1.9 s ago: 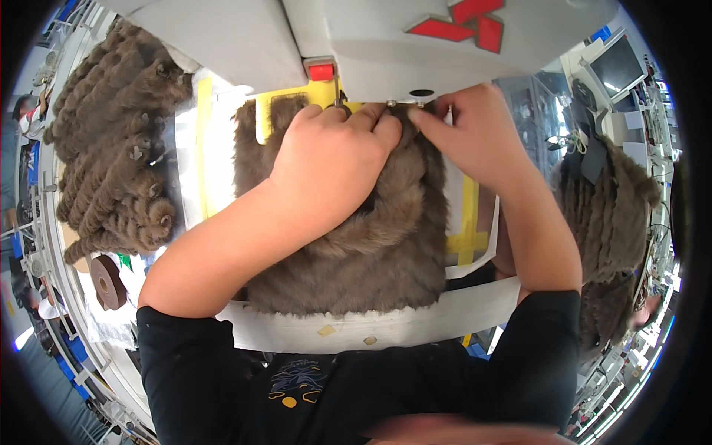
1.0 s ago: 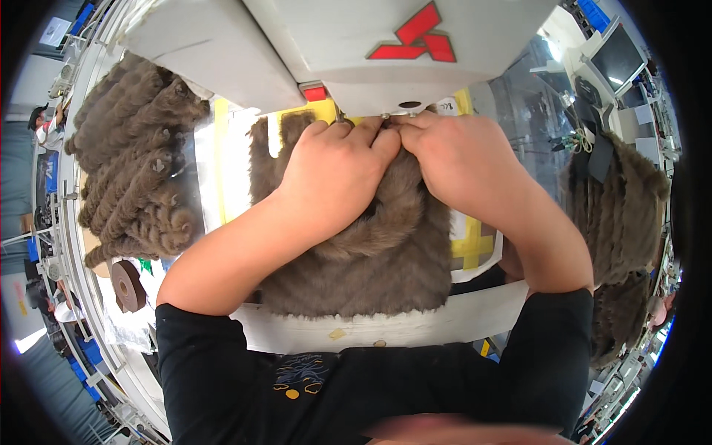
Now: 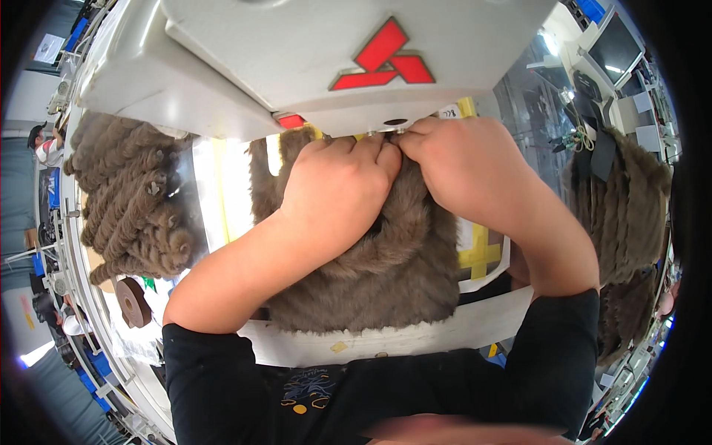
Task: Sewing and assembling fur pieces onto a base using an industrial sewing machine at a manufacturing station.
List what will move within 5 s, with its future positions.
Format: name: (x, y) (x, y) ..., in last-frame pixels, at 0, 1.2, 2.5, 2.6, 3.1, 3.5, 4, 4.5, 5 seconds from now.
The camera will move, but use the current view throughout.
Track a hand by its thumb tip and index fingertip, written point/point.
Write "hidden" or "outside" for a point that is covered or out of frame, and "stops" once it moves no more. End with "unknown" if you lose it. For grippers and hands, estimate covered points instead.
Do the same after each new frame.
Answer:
brown fur panel with fur handle and black straps: (369, 254) (384, 284) (380, 250) (374, 253) (366, 242) (366, 247) (365, 260) (377, 261) (373, 262)
left hand: (365, 175)/(378, 158) (384, 208)/(402, 173) (362, 184)/(374, 150) (360, 181)/(370, 149) (352, 178)/(365, 154) (351, 171)/(365, 148) (353, 195)/(370, 165) (361, 206)/(378, 180) (351, 207)/(368, 182)
right hand: (428, 158)/(425, 157) (452, 135)/(420, 128) (445, 106)/(439, 101) (446, 114)/(433, 104) (429, 153)/(394, 137) (424, 153)/(396, 138) (421, 166)/(400, 157) (431, 174)/(417, 169) (425, 179)/(414, 176)

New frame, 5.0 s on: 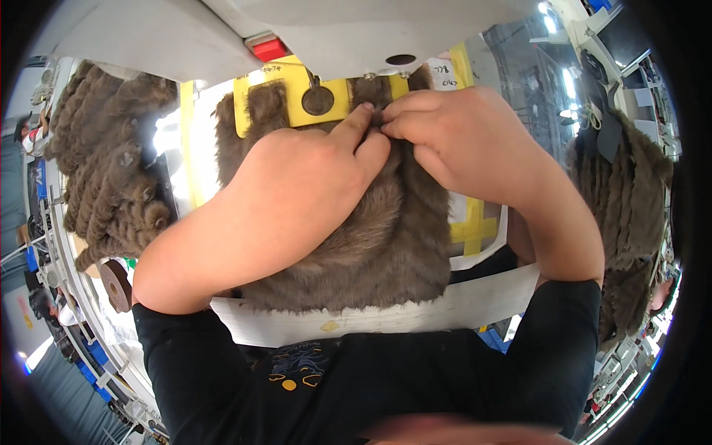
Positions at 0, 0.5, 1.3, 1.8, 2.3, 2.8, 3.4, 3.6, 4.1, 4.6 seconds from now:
brown fur panel with fur handle and black straps: (362, 231) (353, 203) (395, 178) (392, 240) (397, 258) (394, 256) (387, 288) (392, 291) (329, 254) (638, 239)
left hand: (336, 169)/(356, 140) (352, 209)/(354, 171) (408, 276)/(417, 264) (338, 280)/(292, 225) (342, 286)/(335, 264) (324, 296)/(317, 282) (319, 376)/(319, 372) (323, 369)/(320, 372) (286, 330)/(274, 306) (298, 233)/(301, 211)
right hand: (421, 140)/(408, 137) (424, 127)/(420, 129) (523, 192)/(517, 149) (476, 263)/(472, 249) (497, 273)/(492, 237) (485, 306)/(490, 225) (478, 369)/(475, 362) (486, 379)/(487, 382) (488, 341)/(491, 370) unknown

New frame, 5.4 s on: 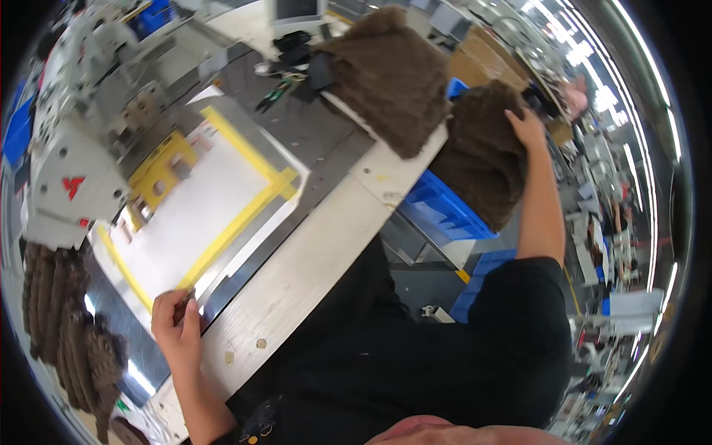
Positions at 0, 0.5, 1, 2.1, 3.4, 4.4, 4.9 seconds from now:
brown fur panel with black straps and silver emblem: hidden hidden hidden outside outside (214, 310) (243, 337)
left hand: (188, 302)/(183, 295) (208, 283)/(198, 276) (116, 359)/(111, 355) outside unknown
right hand: (506, 111)/(524, 107) (518, 78)/(534, 81) (352, 75)/(346, 62) (286, 139)/(286, 139) (278, 139)/(273, 139) (268, 260)/(239, 264) (323, 284)/(287, 263)

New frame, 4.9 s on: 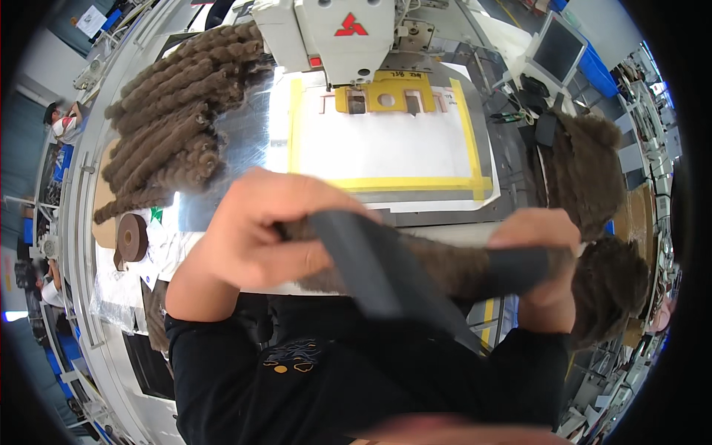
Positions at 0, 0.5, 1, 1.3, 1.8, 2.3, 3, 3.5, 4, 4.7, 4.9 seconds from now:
brown fur panel with black straps and silver emblem: (417, 267) (393, 239) (396, 239) (398, 232) (402, 199) (402, 204) (391, 213) (392, 192) (394, 197) (389, 184) (388, 190)
left hand: (340, 255)/(366, 225) (363, 179)/(364, 177) (328, 114)/(324, 125) (326, 99)/(323, 97) (303, 87)/(285, 75) (345, 159)/(324, 137) (334, 158)/(346, 127) (333, 139)/(330, 123) (344, 138)/(342, 125) (339, 144)/(331, 126) (340, 145)/(332, 130)
right hand: (493, 278)/(490, 244) (436, 194)/(424, 178) (446, 124)/(446, 133) (450, 108)/(464, 124) (457, 91)/(466, 84) (455, 153)/(457, 130) (450, 174)/(452, 151) (446, 147)/(447, 129) (462, 95)/(465, 101) (461, 107)/(462, 101) (464, 142)/(465, 134)

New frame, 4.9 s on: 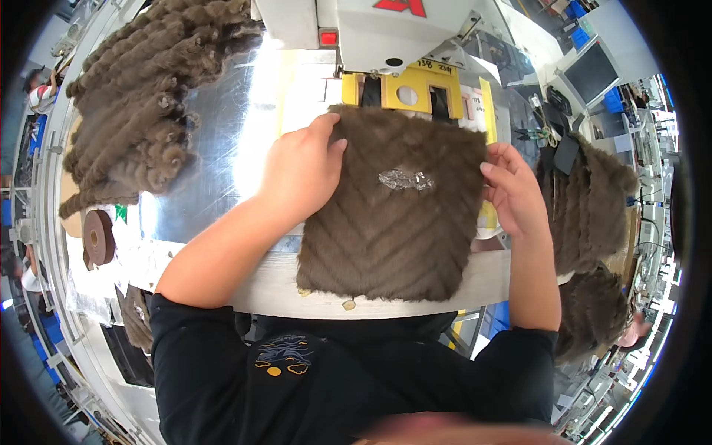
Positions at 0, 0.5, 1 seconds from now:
brown fur panel with black straps and silver emblem: (392, 204) (392, 198) (393, 181)
left hand: (339, 143)/(331, 122) (335, 133)/(327, 115) (330, 109)/(325, 92)
right hand: (485, 161)/(486, 148) (467, 154)/(469, 142) (464, 129)/(464, 115)

